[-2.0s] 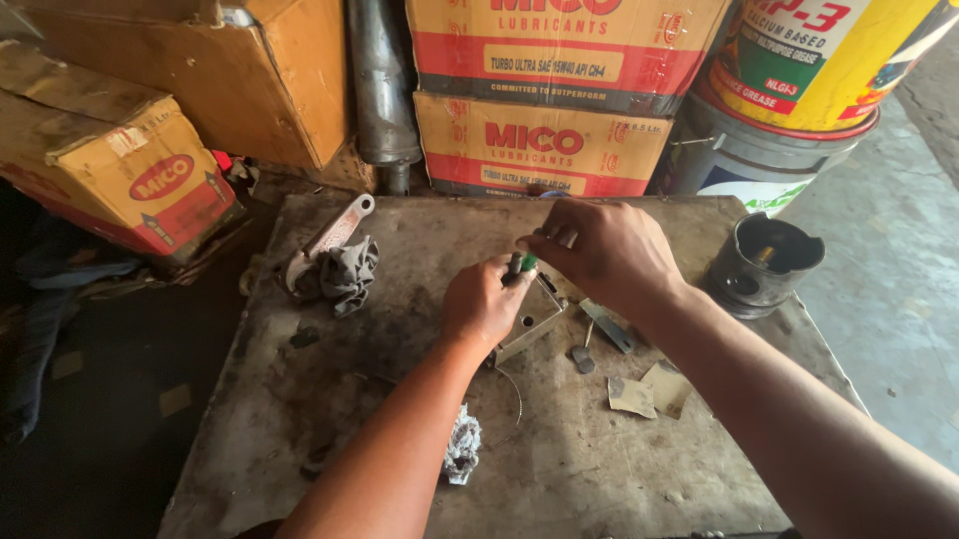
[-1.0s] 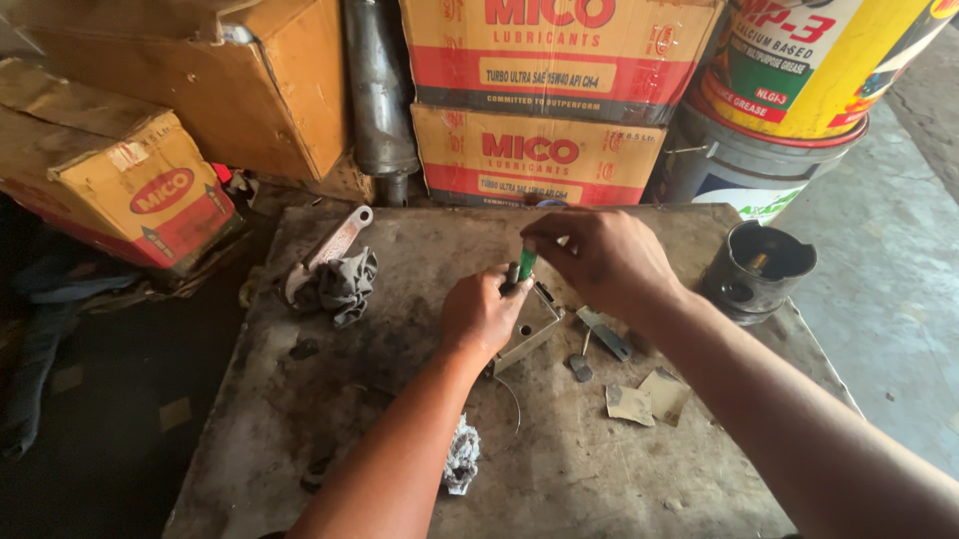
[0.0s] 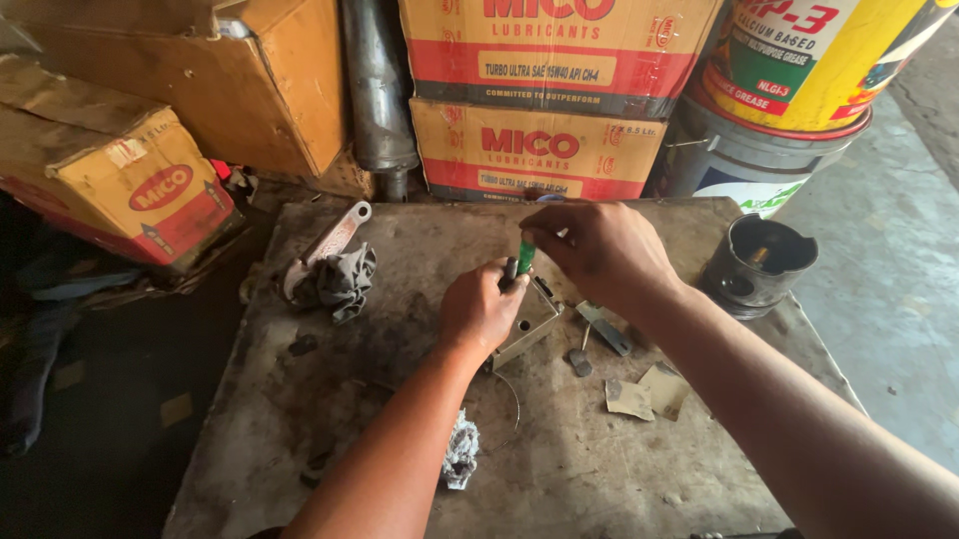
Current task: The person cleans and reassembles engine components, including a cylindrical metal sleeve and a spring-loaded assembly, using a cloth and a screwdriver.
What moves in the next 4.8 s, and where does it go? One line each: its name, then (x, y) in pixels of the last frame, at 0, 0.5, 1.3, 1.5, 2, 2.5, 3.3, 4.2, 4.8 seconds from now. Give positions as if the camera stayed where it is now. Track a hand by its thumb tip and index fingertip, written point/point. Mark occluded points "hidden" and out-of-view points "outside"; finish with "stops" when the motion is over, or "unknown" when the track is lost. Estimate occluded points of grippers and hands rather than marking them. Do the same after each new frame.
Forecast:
right hand: (529, 237)/(529, 226) (528, 237)/(528, 228) (529, 258)/(516, 228) (527, 256)/(518, 229) (543, 252)/(523, 223) (531, 254)/(527, 231) stops

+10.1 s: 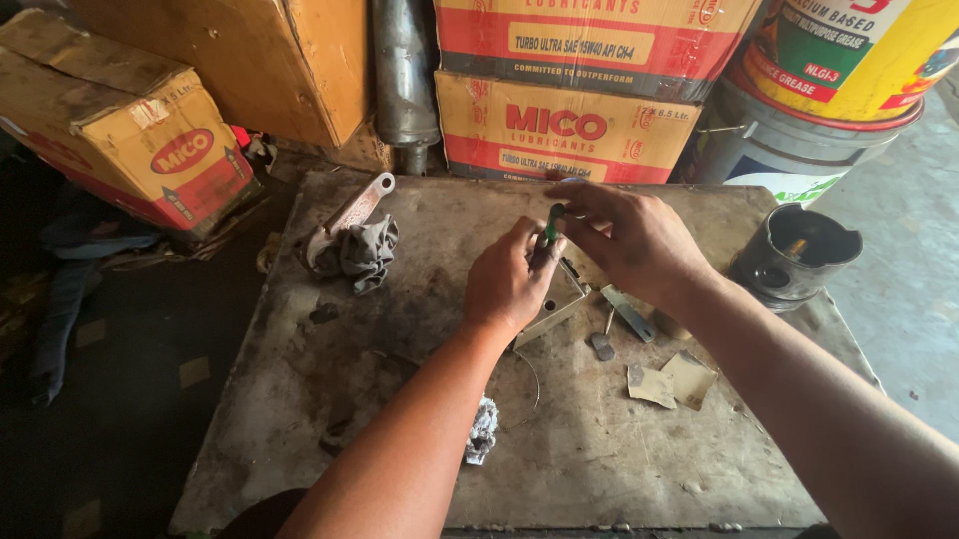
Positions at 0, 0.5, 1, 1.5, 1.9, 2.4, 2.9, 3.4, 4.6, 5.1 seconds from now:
left hand: (564, 240)/(545, 239) (561, 241)/(539, 232) (558, 238)/(539, 230) (568, 242)/(542, 233) (561, 230)/(544, 218) (565, 236)/(543, 224) (564, 231)/(540, 218) (565, 234)/(546, 230) stops

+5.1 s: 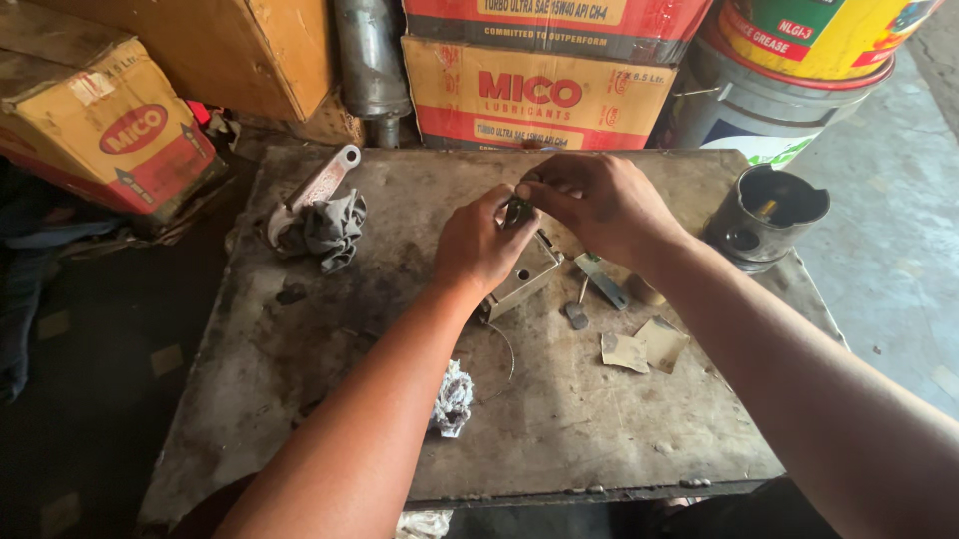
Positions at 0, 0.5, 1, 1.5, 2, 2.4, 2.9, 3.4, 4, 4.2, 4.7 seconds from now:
left hand: (539, 214)/(519, 211) (540, 210)/(514, 199) (538, 210)/(518, 206) (522, 204)/(521, 207) (525, 190)/(512, 221) (525, 190)/(517, 213) (524, 192)/(516, 210) (530, 211)/(516, 209) stops
right hand: (523, 192)/(530, 184) (526, 193)/(518, 173) (526, 192)/(528, 179) (522, 192)/(517, 172) (525, 189)/(520, 171) (524, 187)/(520, 168) (526, 188)/(521, 170) (521, 186)/(517, 169) stops

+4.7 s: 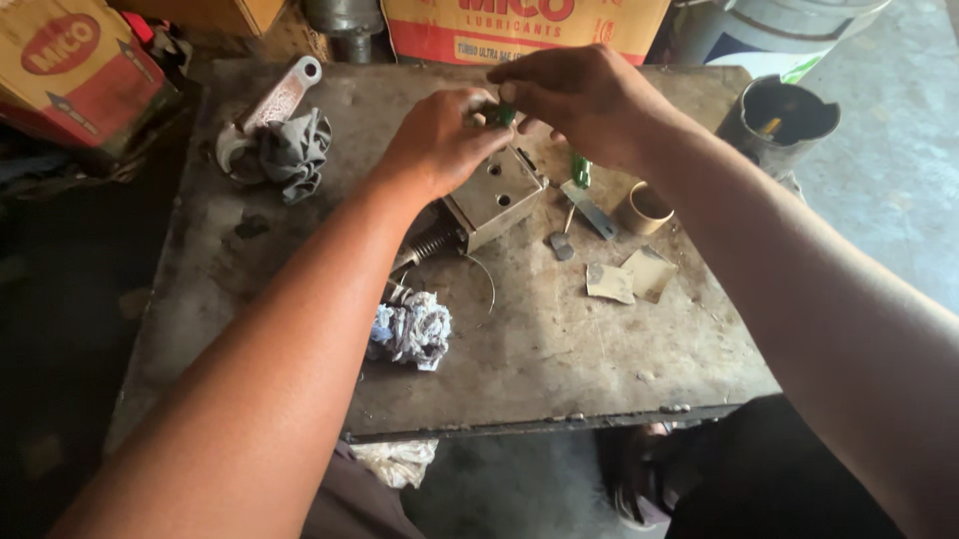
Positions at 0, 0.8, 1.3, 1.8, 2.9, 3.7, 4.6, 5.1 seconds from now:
left hand: (510, 136)/(498, 123) (521, 138)/(506, 132) (525, 127)/(502, 99) (528, 125)/(513, 126) (501, 123)/(491, 126) (504, 204)/(448, 157) (512, 123)/(497, 98) (512, 99)/(513, 80)
right hand: (511, 96)/(495, 81) (509, 96)/(502, 89) (502, 106)/(513, 99) (512, 98)/(507, 79) (509, 97)/(504, 72) (516, 94)/(513, 67) (511, 104)/(509, 71) (517, 91)/(503, 58)

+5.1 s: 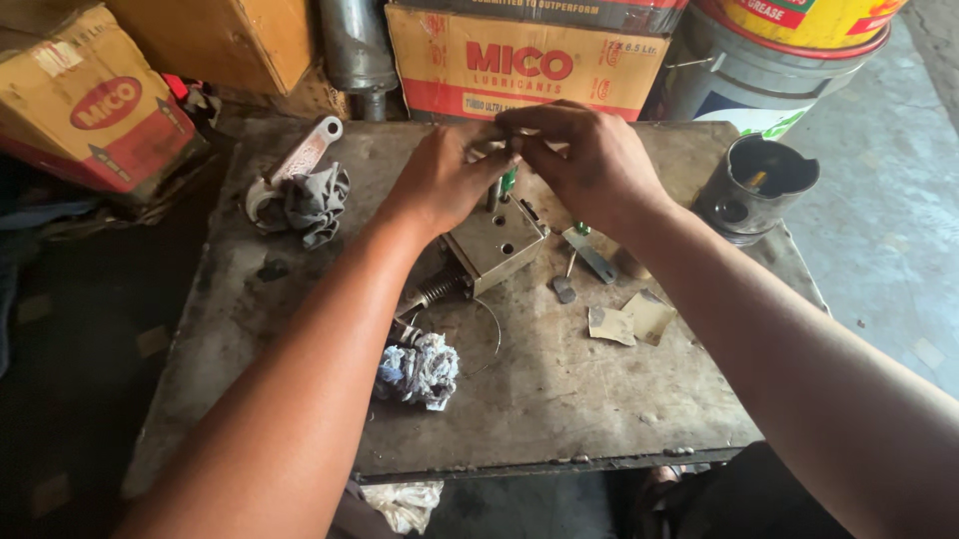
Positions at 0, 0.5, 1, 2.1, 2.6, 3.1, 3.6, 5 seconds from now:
left hand: (517, 152)/(518, 134) (521, 171)/(508, 143) (520, 160)/(516, 132) (517, 160)/(513, 153) (520, 167)/(502, 153) (530, 186)/(502, 154) (530, 182)/(511, 169) (518, 174)/(503, 164)
right hand: (522, 146)/(509, 118) (516, 157)/(536, 137) (517, 154)/(528, 136) (523, 144)/(521, 126) (517, 151)/(527, 137) (514, 160)/(507, 147) (516, 163)/(506, 141) (516, 158)/(511, 132)

